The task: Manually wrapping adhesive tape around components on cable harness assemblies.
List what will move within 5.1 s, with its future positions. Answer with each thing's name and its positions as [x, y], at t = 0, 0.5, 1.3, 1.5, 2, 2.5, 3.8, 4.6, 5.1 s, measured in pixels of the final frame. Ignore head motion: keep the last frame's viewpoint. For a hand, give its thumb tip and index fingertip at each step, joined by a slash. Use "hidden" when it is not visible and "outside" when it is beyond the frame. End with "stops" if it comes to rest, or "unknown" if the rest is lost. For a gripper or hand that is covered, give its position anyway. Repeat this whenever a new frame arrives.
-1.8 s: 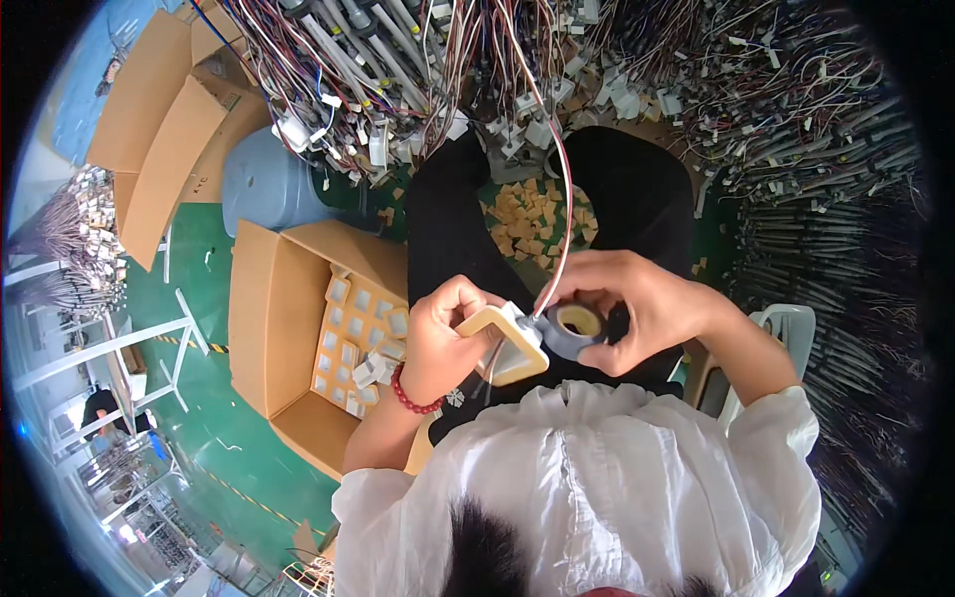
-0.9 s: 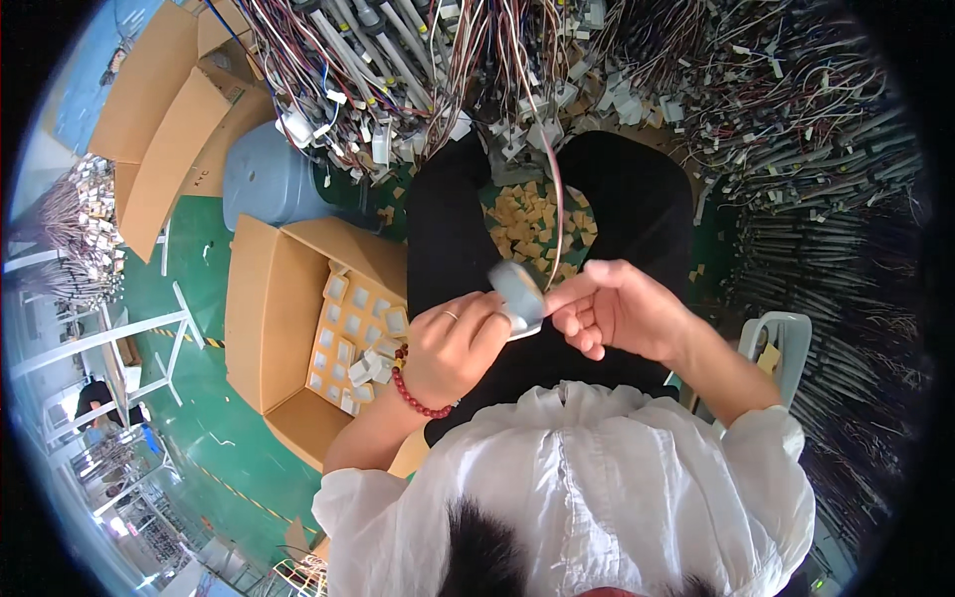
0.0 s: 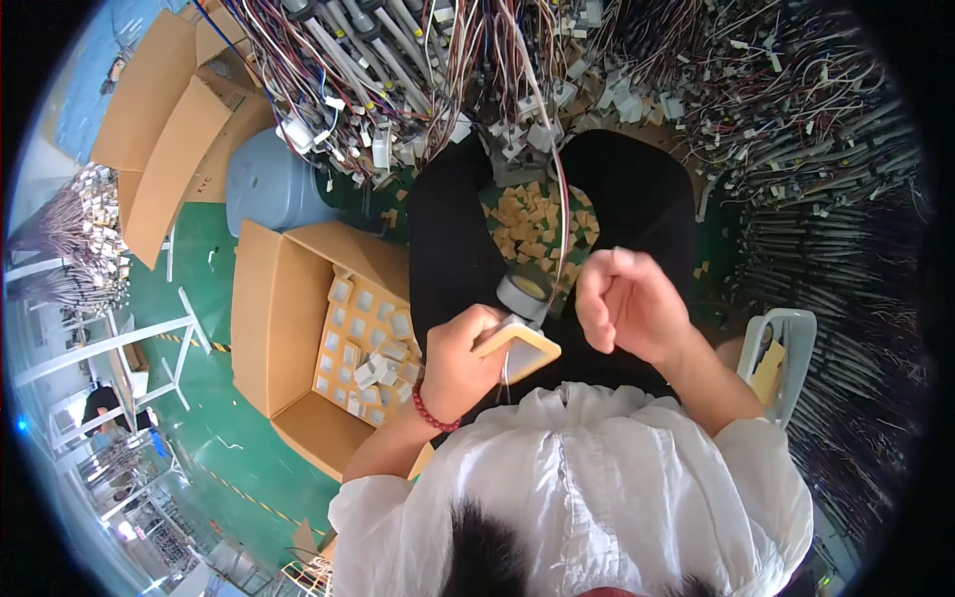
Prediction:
grey adhesive tape roll: [525, 293] [570, 309] [685, 264] stops
white yellow-rimmed housing with cable: [518, 349] [507, 350] [566, 187] hidden hidden hidden hidden hidden hidden
red and white cable: hidden hidden [483, 70] [469, 87] [448, 130] [457, 232] [559, 213] [660, 279] [641, 245]
white yellow-rimmed housing: hidden hidden hidden hidden hidden hidden [472, 316] [497, 341] [488, 335]
left hand: [508, 329]/[494, 332] [514, 336]/[493, 319] [543, 219]/[536, 187] [474, 134]/[459, 128] [441, 189]/[446, 186] [452, 312]/[467, 322] [420, 300]/[477, 278] [541, 366]/[478, 343] [526, 348]/[485, 338]
right hand: [619, 254]/[575, 289] [562, 337]/[539, 319] [669, 259]/[671, 249] [664, 261]/[669, 247] [574, 235]/[564, 206] [459, 242]/[452, 249] [491, 285]/[496, 272] [539, 330]/[547, 318] [532, 322]/[533, 305]

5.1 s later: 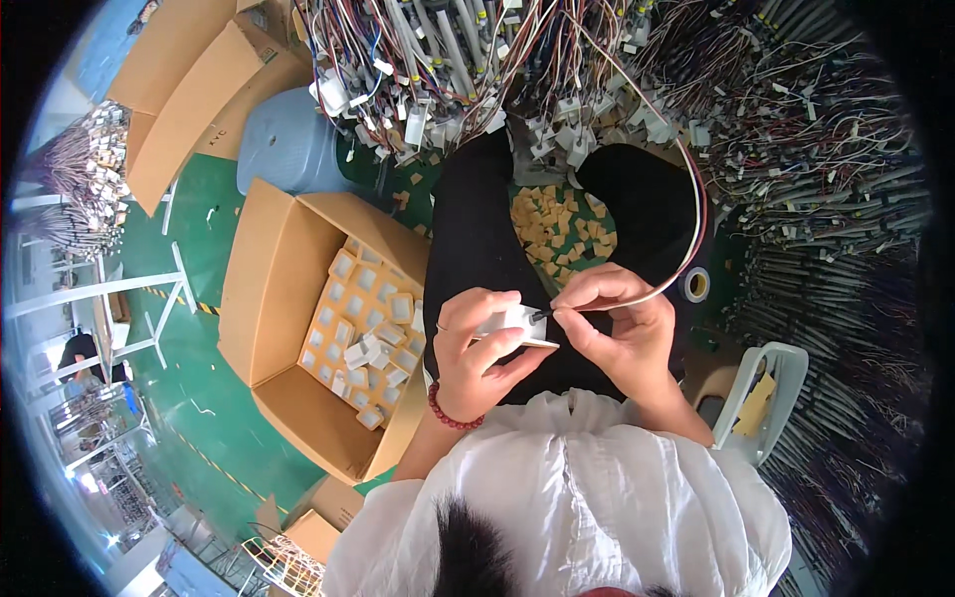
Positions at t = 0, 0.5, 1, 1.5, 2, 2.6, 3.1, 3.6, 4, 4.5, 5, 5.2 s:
red and white cable: [694, 254] [675, 277] [686, 239] [666, 226] [649, 186] [629, 171] [640, 176] [635, 180] [644, 181] [613, 172] [605, 181] [615, 180]
white yellow-rimmed housing: [516, 325] [522, 317] [542, 329] [533, 315] [551, 279] [609, 226] [620, 230] [617, 235] [624, 241] [607, 235] [583, 239] [594, 232]
left hand: [548, 344]/[521, 327] [540, 330]/[508, 318] [546, 336]/[518, 316] [540, 317]/[532, 311] [533, 312]/[527, 305] [543, 316]/[551, 321] [547, 324]/[549, 326] [495, 275]/[576, 267] [535, 300]/[571, 269] [516, 330]/[551, 281] [493, 353]/[533, 299] [492, 351]/[532, 298]
right hand: [565, 317]/[572, 300] [560, 327]/[564, 313] [569, 301]/[564, 296] [572, 280]/[560, 304] [569, 283]/[570, 240] [601, 279]/[591, 275] [567, 309]/[562, 302] [561, 309]/[556, 301] [552, 311]/[551, 303] [613, 272]/[616, 268] [564, 303]/[548, 289] [564, 300]/[555, 287]

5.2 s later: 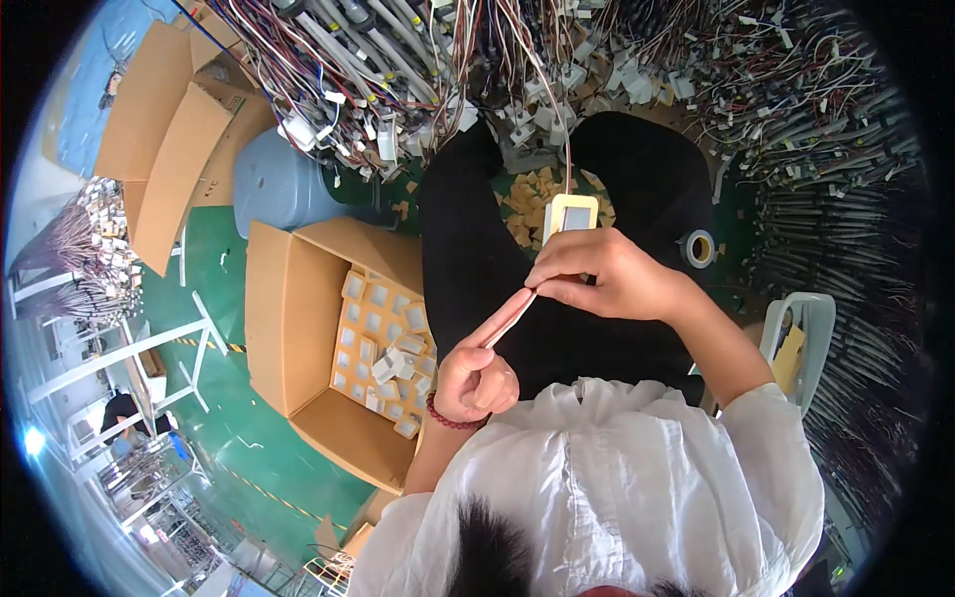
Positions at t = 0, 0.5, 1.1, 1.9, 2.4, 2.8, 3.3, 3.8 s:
red and white cable: [569, 164] [569, 162] [594, 152] [588, 147] [585, 156] [597, 157] [592, 156] [586, 161]
white yellow-rimmed housing: [570, 218] [571, 225] [602, 234] [579, 219] [576, 221] [583, 216] [572, 222] [580, 227]
left hand: [487, 357]/[520, 296] [497, 325]/[476, 265] [548, 304]/[545, 308] [535, 283]/[548, 288] [535, 285]/[551, 281] [528, 280]/[543, 276] [526, 298]/[547, 286] [538, 305]/[555, 306]
right hand: [550, 294]/[537, 283] [552, 302]/[556, 293] [576, 322]/[587, 308] [746, 388]/[754, 387] [748, 373]/[748, 378] [775, 383]/[780, 386] [567, 306]/[569, 288] [581, 301]/[569, 300]

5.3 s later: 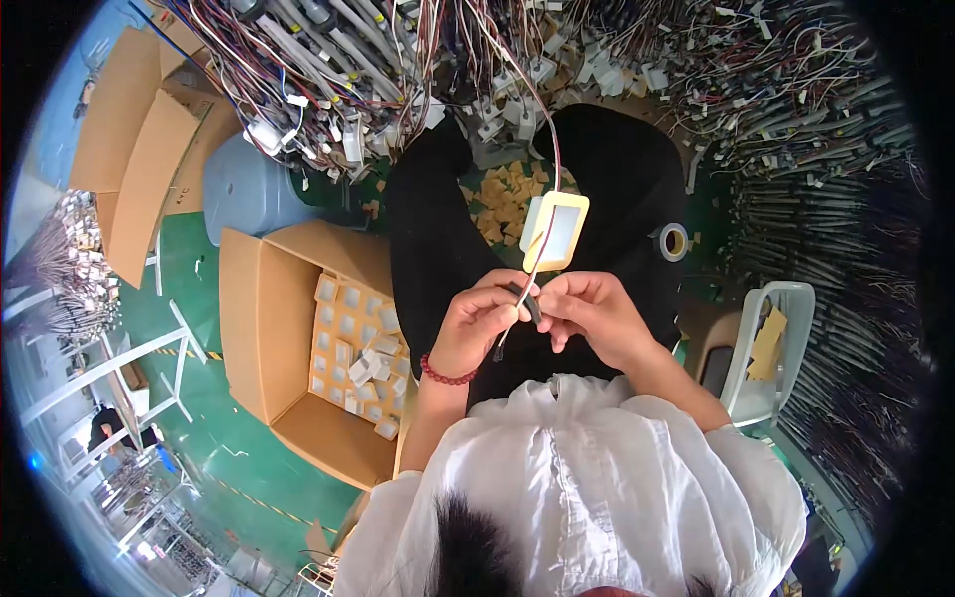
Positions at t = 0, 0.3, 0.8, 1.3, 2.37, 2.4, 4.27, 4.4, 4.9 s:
red and white cable: [557, 160] [557, 160] [528, 155] [524, 148] [529, 156] [529, 156] [500, 160] [511, 176] [536, 191]
white yellow-rimmed housing: [554, 231] [556, 232] [521, 220] [510, 208] [523, 209] [523, 209] [532, 226] [535, 246] [507, 303]
dark grey adhesive foam pad: [527, 301] [530, 303] [544, 281] [527, 271] [529, 267] [530, 267] [560, 281] [557, 267] hidden
yellow backing paper piece: hidden hidden [551, 275] [590, 263] hidden hidden hidden hidden hidden
left hand: [512, 314]/[526, 317] [511, 315]/[526, 319] [522, 308]/[542, 304] [497, 285]/[515, 282] [522, 293]/[535, 290] [522, 292]/[535, 290] [519, 218]/[520, 186] [529, 246]/[527, 205] [510, 296]/[491, 245]
right hand: [548, 299]/[540, 312] [546, 307]/[541, 312] [551, 295]/[554, 297] [601, 271]/[600, 266] [545, 261]/[542, 270] [544, 261]/[542, 271] [567, 287]/[566, 275] [562, 278]/[568, 270] [592, 280]/[573, 260]

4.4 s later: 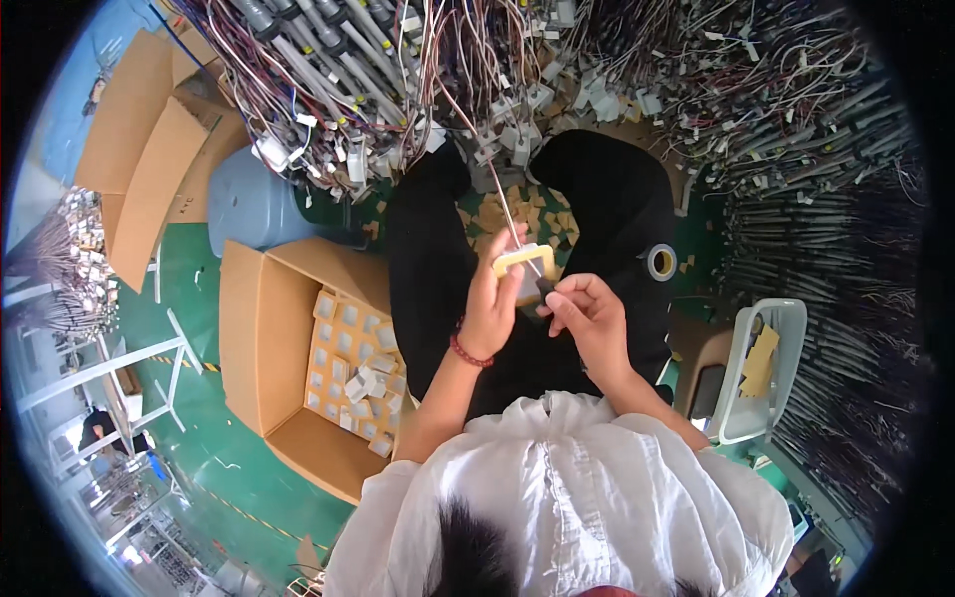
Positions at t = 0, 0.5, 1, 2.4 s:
red and white cable: [503, 201] [527, 216] [562, 232] [533, 186]
white yellow-rimmed housing: [525, 269] [498, 323] [518, 356] [512, 296]
left hand: [520, 268]/[519, 230] [502, 316]/[484, 267] [513, 351]/[484, 284] [477, 287]/[490, 248]
right hand: [552, 299]/[557, 291] [579, 300]/[561, 281] [517, 312]/[518, 312] [563, 305]/[553, 309]

